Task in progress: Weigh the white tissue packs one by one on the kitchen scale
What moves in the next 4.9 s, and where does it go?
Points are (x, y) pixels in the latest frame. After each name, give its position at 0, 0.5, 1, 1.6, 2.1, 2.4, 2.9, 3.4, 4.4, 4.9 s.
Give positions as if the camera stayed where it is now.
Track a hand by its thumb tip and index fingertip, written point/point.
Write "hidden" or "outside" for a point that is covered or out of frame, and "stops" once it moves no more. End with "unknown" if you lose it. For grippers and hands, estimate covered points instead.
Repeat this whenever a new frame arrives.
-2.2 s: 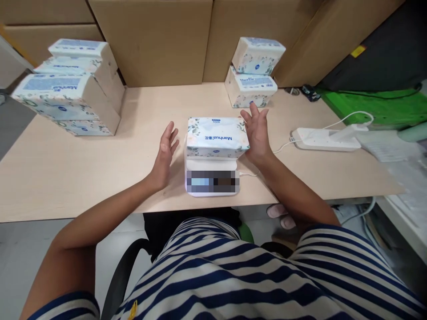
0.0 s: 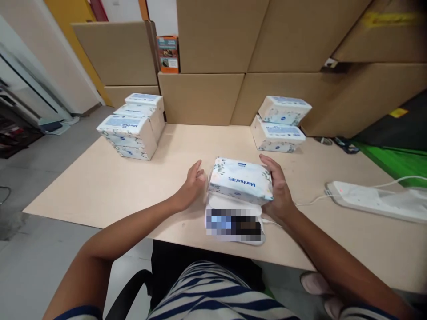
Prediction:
white Manhua tissue pack: (240, 180) (230, 178) (184, 136) (175, 127) (175, 128) (174, 128) (175, 129) (177, 123) stops
white Manhua tissue pack: (280, 138) (280, 138) (280, 138) (280, 138) (280, 138) (280, 138) (280, 138) (280, 138) (272, 148) (239, 177)
left hand: (205, 174)/(202, 162) (203, 169)/(205, 167) (163, 150)/(169, 151) (175, 150)/(173, 154) (175, 150)/(173, 155) (175, 150)/(173, 154) (176, 149)/(174, 154) (178, 147)/(176, 150) (179, 148)/(180, 152) (179, 149)/(181, 151)
right hand: (278, 185)/(259, 156) (236, 196)/(243, 154) (187, 147)/(188, 127) (176, 141)/(177, 119) (177, 141)/(176, 119) (178, 141)/(175, 121) (178, 140)/(176, 122) (231, 120)/(226, 120) (266, 159)/(276, 131) (235, 196)/(226, 160)

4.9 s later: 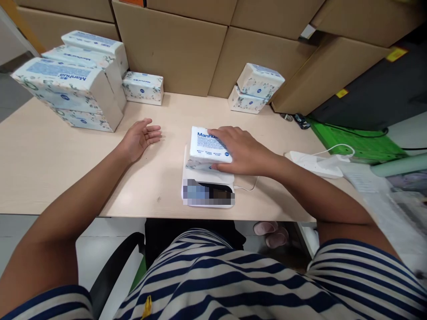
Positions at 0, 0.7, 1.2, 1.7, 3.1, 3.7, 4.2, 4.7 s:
white Manhua tissue pack: (213, 148) (221, 147) (221, 147) (221, 147) (216, 152) (152, 67) (144, 83) (137, 70)
left hand: (148, 119)/(150, 123) (176, 164)/(177, 126) (184, 177)/(182, 128) (184, 177)/(183, 129) (188, 169)/(184, 133) (143, 130)/(135, 113) (155, 138)/(152, 123) (153, 138)/(149, 123)
right hand: (209, 168)/(201, 132) (276, 150)/(269, 121) (283, 160)/(270, 123) (279, 151)/(260, 125) (220, 175)/(230, 139) (158, 81)/(171, 51) (151, 92)/(158, 67) (164, 96)/(164, 80)

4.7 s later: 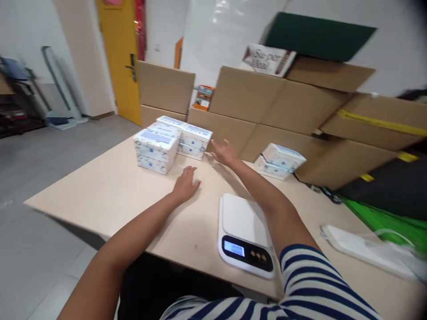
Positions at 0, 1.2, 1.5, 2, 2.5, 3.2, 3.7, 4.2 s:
white Manhua tissue pack: (284, 157) (255, 151) (249, 150) (247, 153) (251, 145) (254, 200) (261, 203) (263, 202)
left hand: (197, 182)/(196, 169) (199, 175)/(191, 167) (199, 177)/(193, 168) (199, 180)/(194, 169) (199, 179)/(193, 164) (219, 189)/(216, 171) (231, 195)/(224, 202) (219, 179)/(206, 195)

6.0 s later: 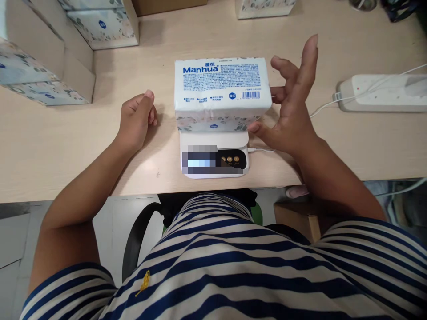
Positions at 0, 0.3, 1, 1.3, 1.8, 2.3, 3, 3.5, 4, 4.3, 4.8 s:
white Manhua tissue pack: (222, 92) (223, 106) (225, 134) (193, 77) (124, 48) (116, 60) (105, 57) (103, 50) stops
white Manhua tissue pack: (264, 8) (264, 8) (264, 8) (264, 8) (264, 8) (264, 8) (264, 8) (264, 8) (248, 9) (246, 15) (247, 46)
left hand: (149, 86)/(146, 116) (151, 86)/(147, 118) (136, 83)/(135, 115) (107, 80)/(111, 107) (100, 81)/(113, 104) (133, 98)/(121, 81) (137, 101)/(114, 77) (136, 98)/(117, 75) (132, 100)/(119, 83) stops

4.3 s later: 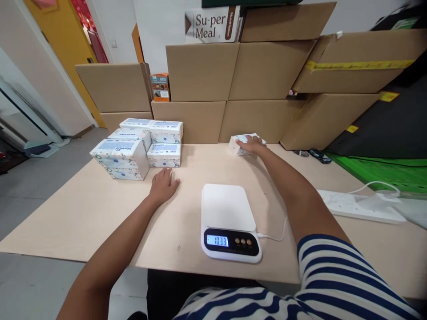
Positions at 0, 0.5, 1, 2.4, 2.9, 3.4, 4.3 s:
white Manhua tissue pack: (246, 145) (250, 160) (248, 159) (244, 191) (244, 191) (244, 191) (217, 175)
left hand: (176, 179)/(170, 169) (177, 179)/(170, 169) (181, 180)/(174, 167) (195, 196)/(198, 177) (197, 191)/(195, 177) (197, 193)/(196, 179) (189, 184)/(193, 176)
right hand: (235, 140)/(246, 136) (238, 167)/(246, 148) (237, 172)/(234, 144) (302, 190)/(273, 166) unknown

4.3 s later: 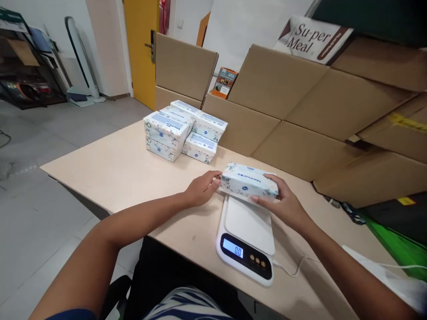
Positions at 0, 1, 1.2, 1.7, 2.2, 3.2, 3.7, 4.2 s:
white Manhua tissue pack: (248, 183) (204, 136) (205, 137) (205, 134) stops
white Manhua tissue pack: (165, 130) (165, 130) (165, 130) (165, 130) (168, 132) (182, 146) (263, 201) (266, 206)
left hand: (221, 180)/(222, 174) (220, 185)/(222, 181) (221, 187)/(223, 183) stops
right hand: (250, 196)/(259, 177) (210, 144)/(216, 134) (210, 141)/(217, 134) (193, 134)/(199, 125) (164, 136)/(176, 127) (181, 170)/(183, 128) (256, 224)/(264, 180) (276, 226)/(269, 190)

